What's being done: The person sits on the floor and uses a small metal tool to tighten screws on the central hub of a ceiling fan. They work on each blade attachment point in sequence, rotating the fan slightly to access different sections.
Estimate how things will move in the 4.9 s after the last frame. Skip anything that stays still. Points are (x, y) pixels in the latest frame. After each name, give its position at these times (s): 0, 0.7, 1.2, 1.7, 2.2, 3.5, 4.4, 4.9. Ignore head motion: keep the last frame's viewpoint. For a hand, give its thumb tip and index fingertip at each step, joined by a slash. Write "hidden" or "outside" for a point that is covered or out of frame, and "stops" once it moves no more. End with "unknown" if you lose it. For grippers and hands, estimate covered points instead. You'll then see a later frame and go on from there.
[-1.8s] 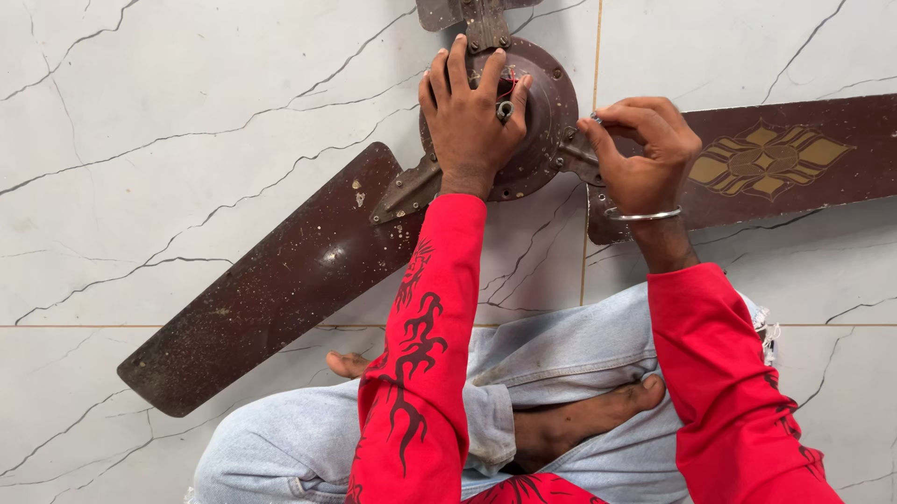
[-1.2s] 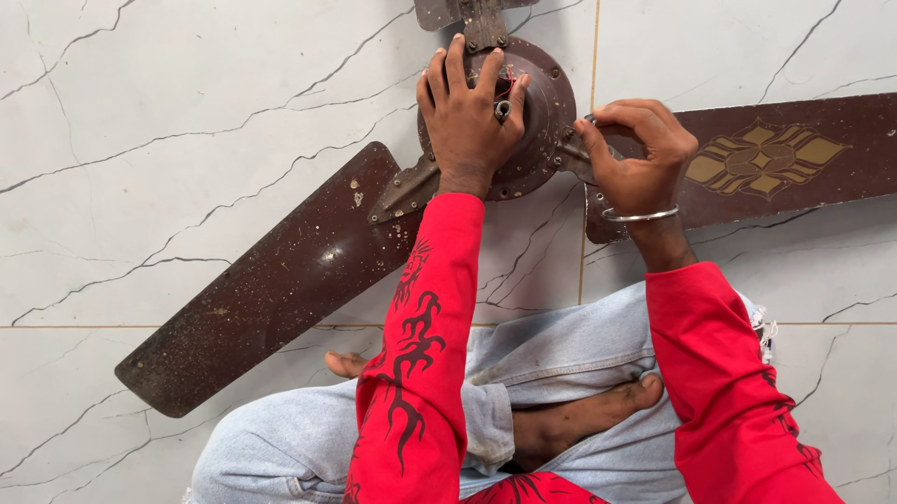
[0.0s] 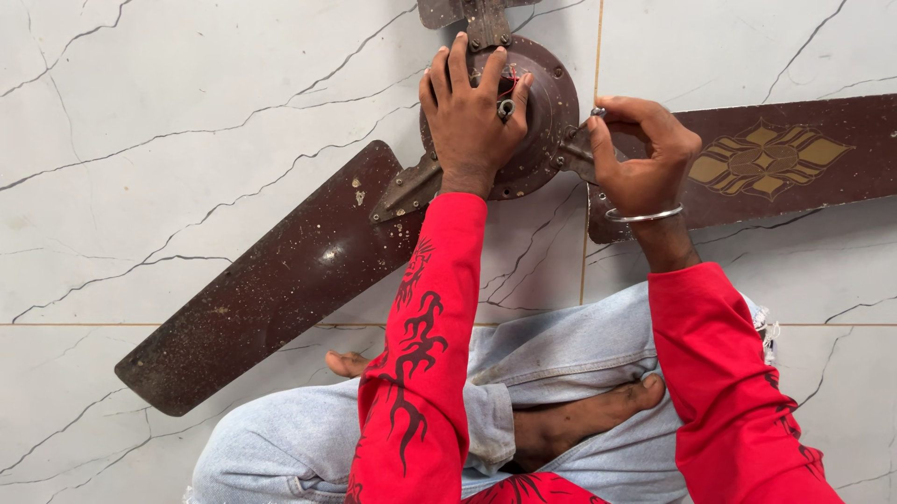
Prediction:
small thin metal tool: (591, 118) (590, 121) (588, 124) (588, 121) (587, 121) (585, 125) (633, 109) (602, 127)
right hand: (594, 115)/(602, 100) (592, 119)/(599, 107) (592, 119)/(597, 113) (593, 117)/(599, 103) (588, 118)/(598, 102) (576, 126)/(595, 119) (659, 98)/(677, 73) (617, 110)/(627, 98)

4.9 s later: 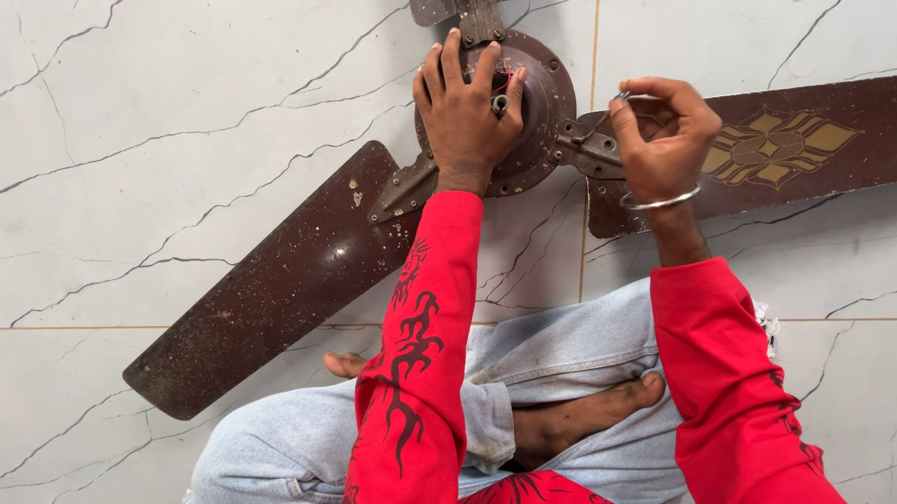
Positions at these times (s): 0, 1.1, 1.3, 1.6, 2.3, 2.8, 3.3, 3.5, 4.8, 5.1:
small thin metal tool: (605, 116) (649, 91) (631, 99) (597, 115) (573, 130) (573, 135) stops
right hand: (621, 99)/(631, 87) (674, 78)/(684, 64) (663, 84)/(665, 71) (618, 101)/(630, 86) (576, 140)/(582, 120) (571, 142)/(581, 124) (574, 144)/(583, 127) (575, 145)/(584, 129) (584, 136)/(581, 120) (586, 122)/(570, 123)

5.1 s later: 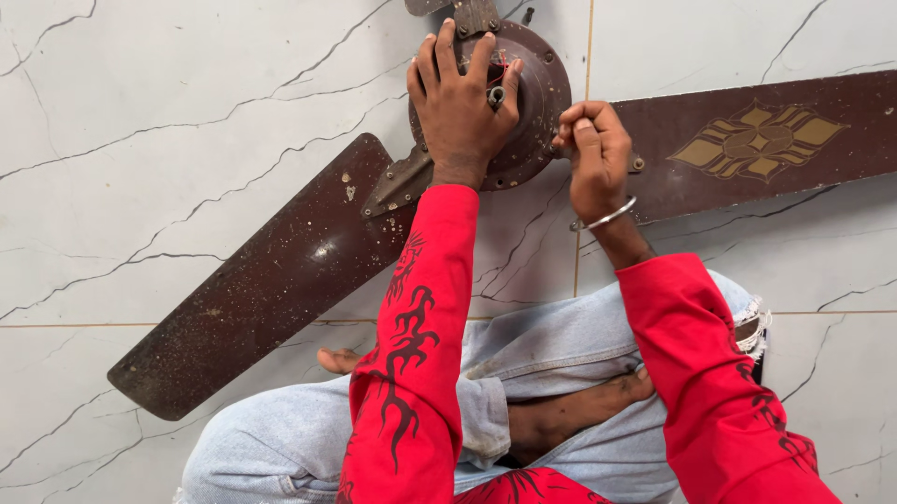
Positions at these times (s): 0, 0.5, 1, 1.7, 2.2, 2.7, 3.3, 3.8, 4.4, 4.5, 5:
right hand: (583, 116)/(566, 117) (592, 95)/(585, 143) (574, 124)/(574, 107) (568, 133)/(585, 122) (579, 130)/(589, 125) (579, 108)/(581, 115) (575, 127)/(580, 131) (584, 144)/(604, 151) (583, 133)/(588, 159) (583, 137)/(581, 168) (613, 147)/(619, 137)

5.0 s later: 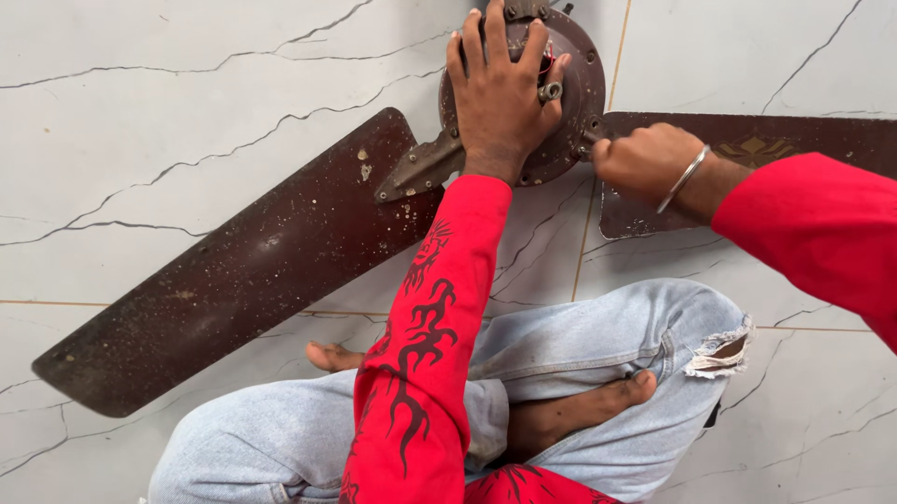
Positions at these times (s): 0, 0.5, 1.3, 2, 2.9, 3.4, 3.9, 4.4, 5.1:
right hand: (620, 166)/(626, 158) (609, 152)/(611, 182) (621, 172)/(633, 166) (621, 160)/(619, 167) (601, 161)/(611, 184) (604, 160)/(615, 186) (614, 155)/(603, 174) (605, 157)/(599, 183) (609, 156)/(610, 184)

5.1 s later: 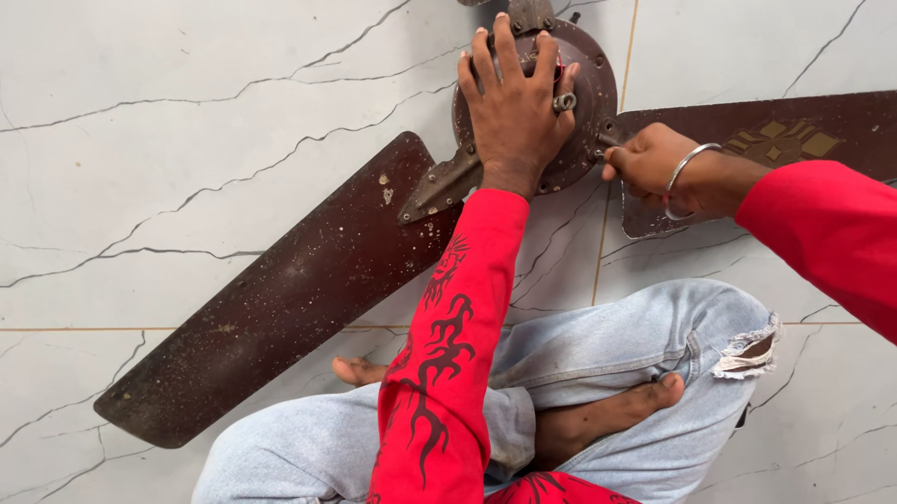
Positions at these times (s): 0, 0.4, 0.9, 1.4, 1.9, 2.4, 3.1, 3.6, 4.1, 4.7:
right hand: (609, 152)/(611, 180) (604, 163)/(626, 174) (636, 182)/(633, 156) (606, 157)/(616, 182) (603, 157)/(608, 171) (637, 175)/(646, 161) (609, 150)/(619, 184) (622, 165)/(644, 153) (621, 164)/(645, 154) (631, 146)/(647, 142)

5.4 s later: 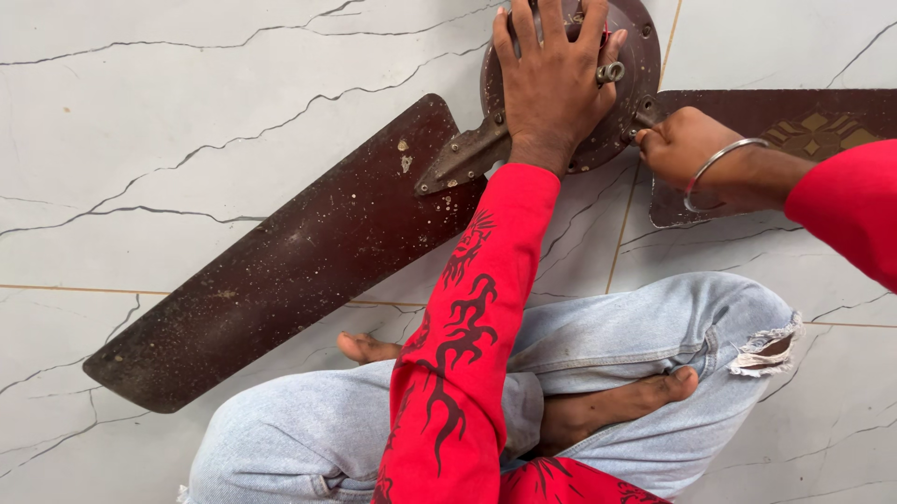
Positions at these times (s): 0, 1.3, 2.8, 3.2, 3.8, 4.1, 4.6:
brown three-blade ceiling fan: (570, 78) (570, 79) (573, 70) (574, 66) (575, 62) (575, 67) (589, 67)
small thin metal tool: (634, 134) (641, 135) (639, 130) (643, 125) (692, 104) (720, 104) (707, 99)
left hand: (610, 44)/outside (612, 33)/outside (619, 22)/outside (621, 25)/outside (619, 18)/outside (624, 29)/outside (621, 58)/outside
right hand: (640, 136)/(655, 174) (662, 132)/(660, 157) (646, 151)/(665, 146) (677, 153)/(678, 128) (690, 100)/(693, 90) (714, 102)/(699, 95) (710, 99)/(719, 80)

